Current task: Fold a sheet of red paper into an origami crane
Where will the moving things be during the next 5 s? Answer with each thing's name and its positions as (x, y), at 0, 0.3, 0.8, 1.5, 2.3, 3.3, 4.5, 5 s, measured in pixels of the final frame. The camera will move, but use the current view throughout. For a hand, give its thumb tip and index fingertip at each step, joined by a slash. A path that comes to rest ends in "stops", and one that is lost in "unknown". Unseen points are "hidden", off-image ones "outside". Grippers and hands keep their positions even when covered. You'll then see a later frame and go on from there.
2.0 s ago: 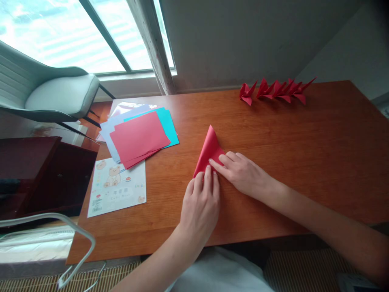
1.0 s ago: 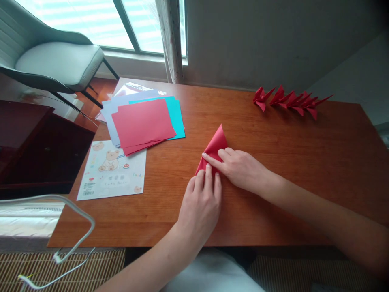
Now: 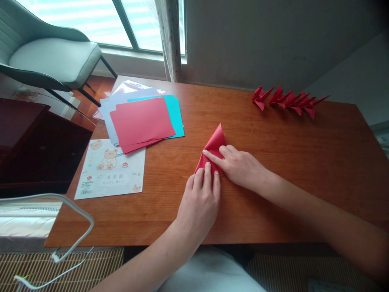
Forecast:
creased red origami paper sheet: (210, 152) (211, 152) (210, 151) (211, 150) (210, 154) (211, 154) (216, 153) (199, 138)
left hand: (212, 189)/(216, 173) (211, 189)/(216, 172) (212, 185)/(217, 176) (210, 185)/(215, 172) (188, 204)/(200, 183) (208, 195)/(206, 171) (210, 178)/(214, 157) (199, 148)/(201, 144)
right hand: (221, 162)/(205, 151) (221, 163)/(205, 152) (220, 164)/(204, 152) (221, 163)/(205, 152) (224, 162)/(204, 151) (225, 152)/(208, 143) (237, 139)/(230, 133) (236, 135)/(231, 129)

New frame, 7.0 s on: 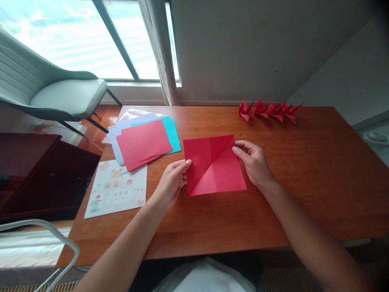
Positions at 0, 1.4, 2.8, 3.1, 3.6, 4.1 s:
left hand: (196, 161)/(186, 173) (196, 162)/(188, 172) (197, 161)/(198, 161) (196, 163)/(198, 157) (193, 159)/(192, 164) (194, 162)/(192, 169)
right hand: (232, 148)/(229, 145) (231, 148)/(228, 146) (224, 158)/(218, 154) (223, 159)/(218, 153) (226, 155)/(222, 159) (223, 160)/(220, 161)

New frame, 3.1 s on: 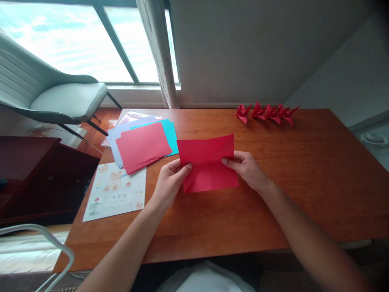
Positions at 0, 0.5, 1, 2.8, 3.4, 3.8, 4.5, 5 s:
creased red origami paper sheet: (207, 164) (208, 162) (207, 165) (205, 158) (208, 166) (210, 170) (207, 175) (210, 176)
left hand: (195, 165)/(197, 160) (192, 162)/(191, 166) (193, 164)/(191, 171) (187, 158)/(193, 155) (194, 166)/(193, 161) (196, 170)/(198, 164) (199, 177)/(205, 169) (200, 174)/(205, 166)
right hand: (221, 161)/(216, 155) (224, 157)/(221, 161) (221, 162)/(219, 164) (230, 158)/(224, 158) (227, 156)/(224, 153) (227, 160)/(223, 157) (214, 176)/(207, 167) (218, 166)/(213, 164)

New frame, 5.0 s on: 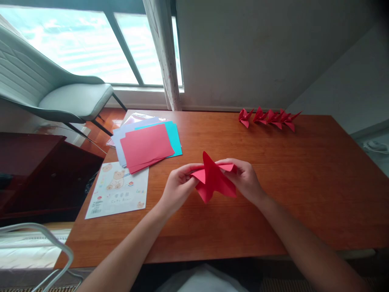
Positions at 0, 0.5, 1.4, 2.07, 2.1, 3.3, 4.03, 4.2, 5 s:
left hand: (202, 175)/(207, 168) (199, 169)/(204, 167) (205, 176)/(208, 176) (207, 178)/(207, 180) (208, 178)/(208, 180) (211, 178)/(207, 182) (209, 178)/(207, 175) (209, 179)/(207, 179) (211, 179)/(207, 167)
right hand: (220, 168)/(215, 166) (223, 164)/(218, 161) (215, 176)/(216, 182) (215, 175)/(219, 183) (215, 175)/(218, 181) (212, 178)/(210, 177) (209, 183)/(209, 185) (209, 186)/(210, 190) (215, 174)/(211, 172)

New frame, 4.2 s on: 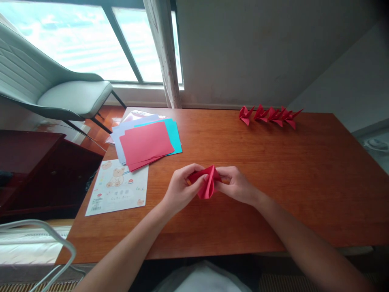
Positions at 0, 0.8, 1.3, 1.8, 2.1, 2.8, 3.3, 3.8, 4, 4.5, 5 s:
creased red origami paper sheet: (207, 181) (208, 175) (211, 175) (207, 173) (207, 173) (208, 175) (209, 177) (209, 178) (209, 178) (208, 176) (210, 170)
left hand: (208, 177)/(207, 177) (211, 176)/(207, 165) (210, 174)/(204, 162) (201, 168)/(195, 162) (205, 170)/(201, 173) (207, 175)/(206, 175) (209, 177)/(208, 176) (209, 177)/(208, 177) (209, 177)/(208, 176) (208, 176)/(209, 174) (203, 173)/(204, 170)
right hand: (208, 184)/(210, 188) (215, 172)/(211, 170) (215, 169)/(211, 166) (215, 168)/(217, 164) (214, 168)/(217, 165) (213, 172)/(213, 168) (213, 174)/(211, 171) (213, 175)/(211, 172) (213, 175)/(211, 172) (213, 174)/(211, 170) (216, 171)/(215, 168)

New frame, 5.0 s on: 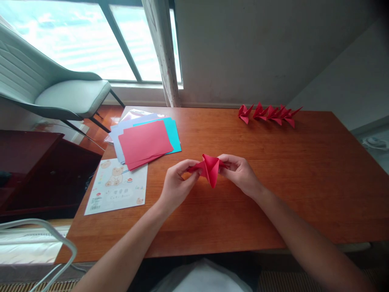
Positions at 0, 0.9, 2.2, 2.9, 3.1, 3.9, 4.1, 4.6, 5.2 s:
creased red origami paper sheet: (209, 169) (209, 171) (210, 171) (215, 169) (218, 168) (214, 171) (214, 171) (213, 177) (209, 176)
left hand: (202, 172)/(203, 169) (205, 173)/(205, 169) (197, 165)/(193, 157) (196, 169)/(193, 156) (199, 171)/(200, 164) (208, 186)/(216, 173) (207, 186)/(216, 173) (209, 183)/(216, 178) (201, 172)/(200, 157)
right hand: (215, 169)/(214, 166) (215, 169)/(212, 165) (225, 157)/(221, 151) (225, 155)/(225, 148) (227, 154)/(228, 146) (226, 160)/(223, 149) (224, 158)/(224, 145) (224, 160)/(222, 150) (221, 163)/(215, 163)

